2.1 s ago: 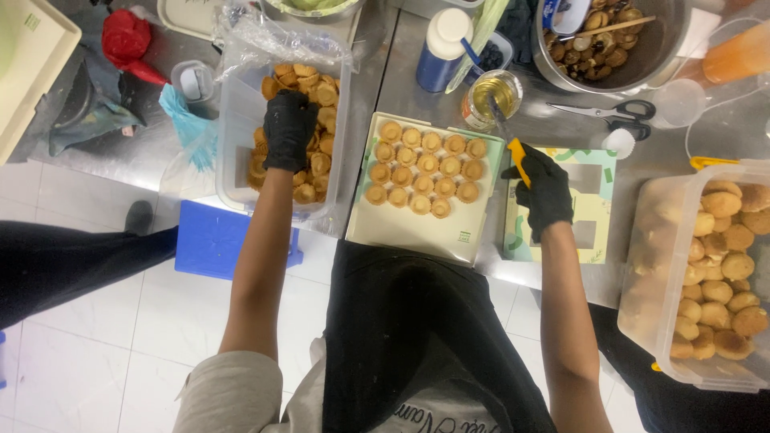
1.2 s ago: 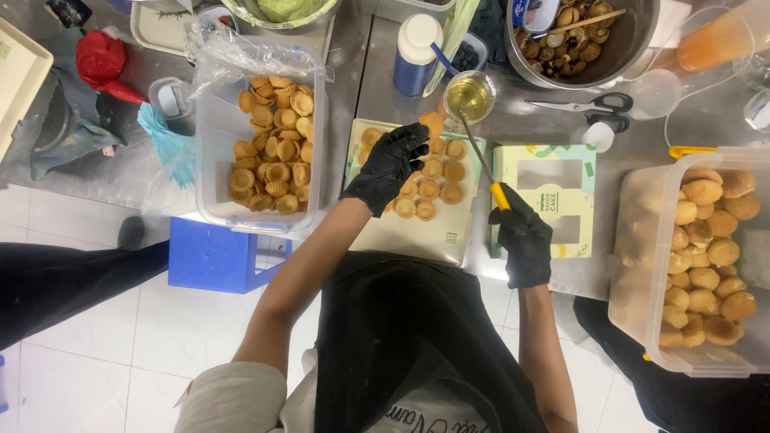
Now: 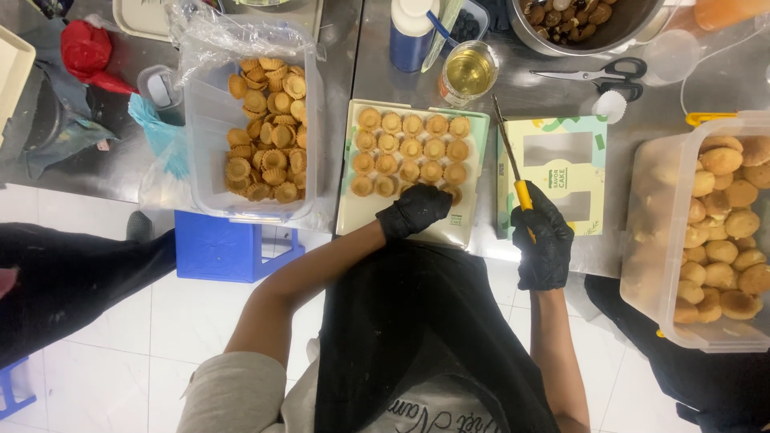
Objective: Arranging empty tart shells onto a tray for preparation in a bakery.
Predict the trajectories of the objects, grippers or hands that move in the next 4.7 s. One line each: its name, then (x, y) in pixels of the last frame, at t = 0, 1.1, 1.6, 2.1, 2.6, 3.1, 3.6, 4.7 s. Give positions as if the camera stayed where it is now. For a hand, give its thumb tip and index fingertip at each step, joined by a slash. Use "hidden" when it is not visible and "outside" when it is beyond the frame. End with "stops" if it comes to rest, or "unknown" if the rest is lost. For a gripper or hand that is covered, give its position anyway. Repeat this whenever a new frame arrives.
yellow-handled metal spatula: (516, 172) (477, 103) (486, 121) (496, 149) (495, 139) (498, 129) (493, 131) (483, 135)
small golden tart shell: hidden hidden (292, 88) (449, 83) (465, 82) (426, 179) (377, 205) (380, 209)
left hand: (442, 209)/(443, 205) (304, 96)/(302, 91) (277, 99)/(291, 98) (439, 97)/(443, 90) (451, 98)/(454, 91) (408, 198)/(424, 181) (374, 214)/(371, 212) (313, 133)/(311, 118)
right hand: (525, 213)/(528, 188) (489, 114)/(482, 108) (501, 144)/(493, 132) (503, 191)/(511, 161) (500, 179)/(507, 153) (521, 161)/(508, 146) (515, 161)/(503, 146) (513, 168)/(495, 146)

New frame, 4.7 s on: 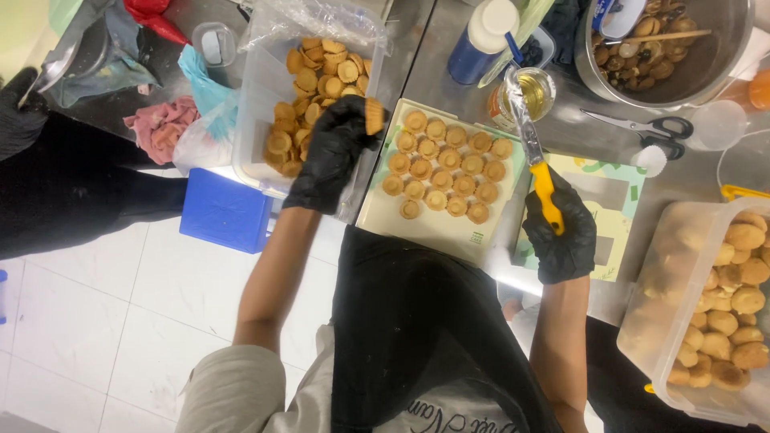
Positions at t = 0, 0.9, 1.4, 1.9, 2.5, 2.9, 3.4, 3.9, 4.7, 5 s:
yellow-handled metal spatula: (535, 156) (511, 200) (529, 206) (569, 202) (570, 202) (558, 194) (538, 140) (514, 128) (502, 191) (530, 201)
small golden tart shell: (374, 115) (462, 126) (451, 120) (425, 214) stops
small golden tart shell: hidden hidden hidden hidden hidden hidden (404, 156) (461, 155) (473, 124) (474, 133)
left hand: (367, 123)/(368, 107) (434, 139)/(441, 137) (427, 138)/(434, 131) (411, 238)/(429, 222) (415, 182)/(423, 173) (302, 135)/(306, 128) (390, 155)/(402, 141) (442, 152)/(453, 149) (452, 132)/(459, 129) (449, 141)/(456, 137)
right hand: (562, 194)/(544, 169) (533, 243)/(529, 219) (540, 251)/(553, 241) (567, 248)/(577, 224) (572, 245)/(576, 219) (563, 233)/(565, 211) (554, 161)/(545, 149) (535, 149)/(519, 137) (513, 235)/(521, 213) (536, 244)/(544, 224)

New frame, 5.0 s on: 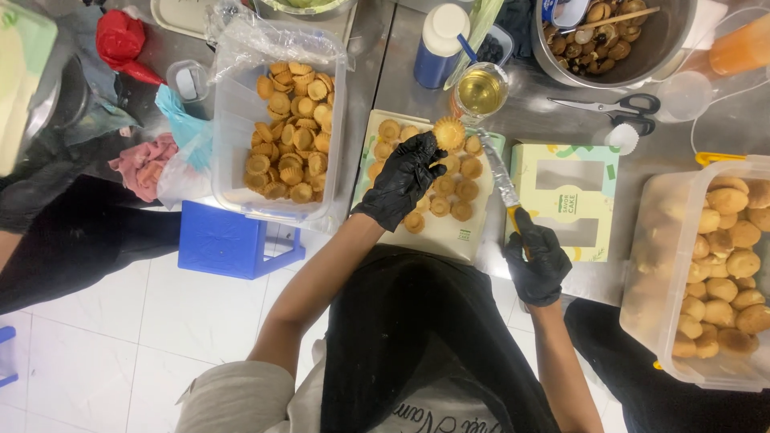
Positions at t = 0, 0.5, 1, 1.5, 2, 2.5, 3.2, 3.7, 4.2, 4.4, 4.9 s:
yellow-handled metal spatula: (507, 192) (523, 193) (516, 187) (506, 155) (500, 127) (485, 113) (485, 124) (486, 118) (494, 179) (482, 183) (508, 181)
small golden tart shell: (448, 133) (436, 223) (433, 225) stops
small golden tart shell: hidden hidden hidden hidden hidden hidden (307, 92) (349, 115) (435, 123) (441, 121) (449, 143)
left hand: (424, 143)/(431, 139) (423, 237)/(430, 232) (435, 240)/(440, 233) (304, 140)/(300, 121) (315, 130)/(304, 117) (318, 132)/(309, 114) (307, 112)/(293, 74) (335, 132)/(333, 103) (423, 135)/(426, 113) (429, 137)/(430, 111) (438, 164)/(441, 134)
right hand: (518, 234)/(521, 214) (531, 237)/(539, 208) (527, 232)/(532, 204) (521, 192)/(517, 172) (513, 157)/(510, 141) (497, 122)/(489, 123) (501, 140)/(492, 138) (505, 132)/(493, 129) (508, 215)/(511, 189) (500, 229)/(500, 199) (519, 223)/(527, 207)

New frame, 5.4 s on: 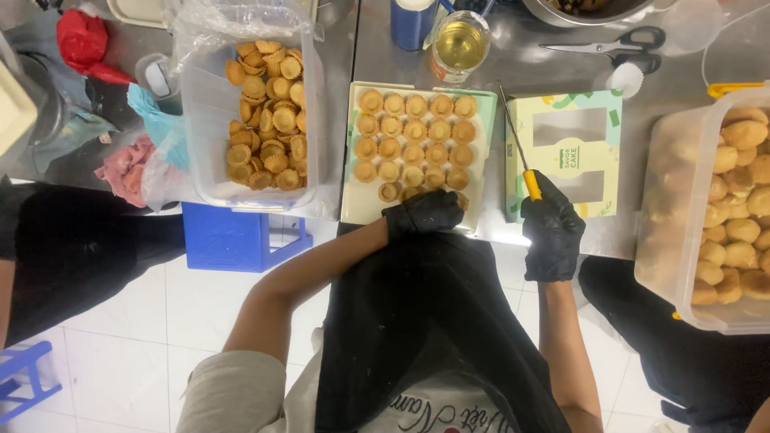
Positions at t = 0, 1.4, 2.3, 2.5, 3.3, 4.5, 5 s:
yellow-handled metal spatula: (525, 164) (460, 80) (493, 128) (507, 133) (473, 140) (489, 122) (471, 86)
small golden tart shell: (460, 201) (445, 211) stops
small golden tart shell: hidden hidden (267, 83) (305, 98) (433, 62) (361, 196) (358, 198)
left hand: (451, 215)/(450, 212) (281, 134)/(286, 120) (247, 104)/(256, 95) (275, 105)/(286, 98) (412, 78)/(424, 70) (364, 214)/(365, 200) (357, 206)/(357, 190)
right hand: (538, 205)/(540, 178) (479, 87)/(470, 90) (516, 154)/(505, 148) (529, 160)/(519, 153) (494, 185)/(496, 151) (515, 155)/(509, 137) (497, 112)/(487, 95)

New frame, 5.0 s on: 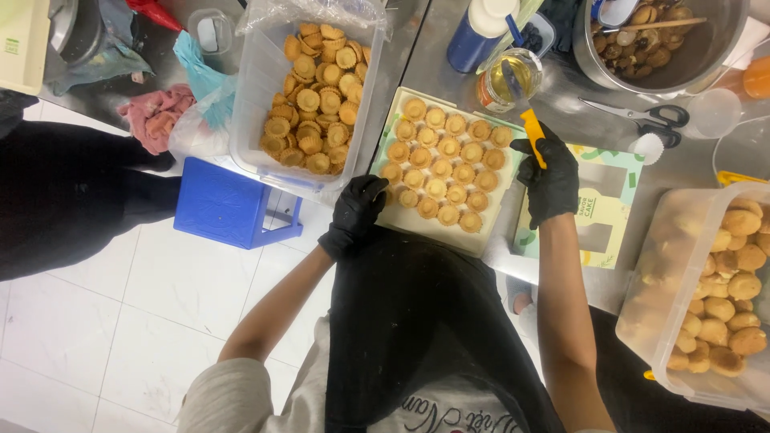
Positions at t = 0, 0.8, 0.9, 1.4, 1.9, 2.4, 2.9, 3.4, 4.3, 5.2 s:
left hand: (381, 200)/(387, 184) (441, 206)/(446, 165) (445, 202)/(453, 163) (438, 204)/(450, 167) (443, 172)/(447, 136) (446, 164)/(450, 127) (448, 167)/(455, 129) (445, 160)/(445, 121) (442, 155)/(443, 121) (442, 157)/(437, 117)
right hand: (541, 141)/(534, 123) (475, 207)/(496, 179) (460, 215)/(478, 182) (441, 214)/(454, 180) (434, 186)/(451, 152) (443, 164)/(464, 133) (445, 166)/(463, 135) (444, 168)/(460, 133) (436, 167)/(457, 132) (446, 167)/(467, 132)

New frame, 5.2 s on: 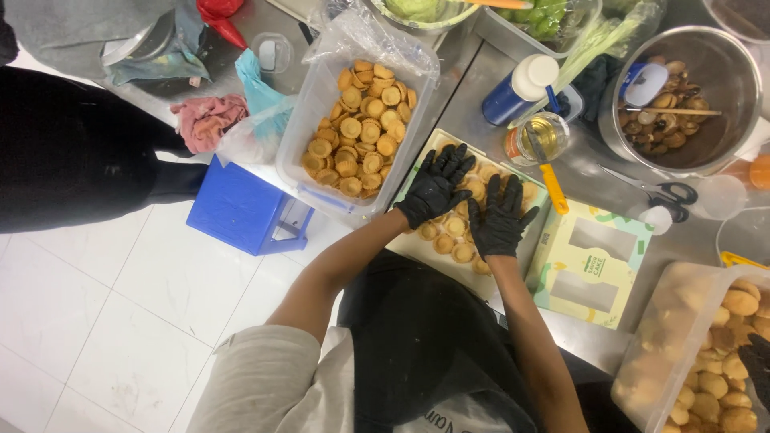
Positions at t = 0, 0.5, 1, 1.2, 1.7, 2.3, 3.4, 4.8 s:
left hand: (469, 193)/(471, 156) (458, 183)/(467, 158) (469, 165)/(469, 123) (466, 166)/(466, 125) (468, 165)/(465, 124) (466, 168)/(465, 124) (467, 188)/(462, 151) (471, 192)/(463, 150)
right hand: (471, 203)/(497, 174) (486, 203)/(510, 178) (477, 202)/(494, 177) (472, 196)/(489, 178) (471, 192)/(487, 176) (467, 197)/(487, 174) (493, 207)/(517, 184) (481, 202)/(510, 178)

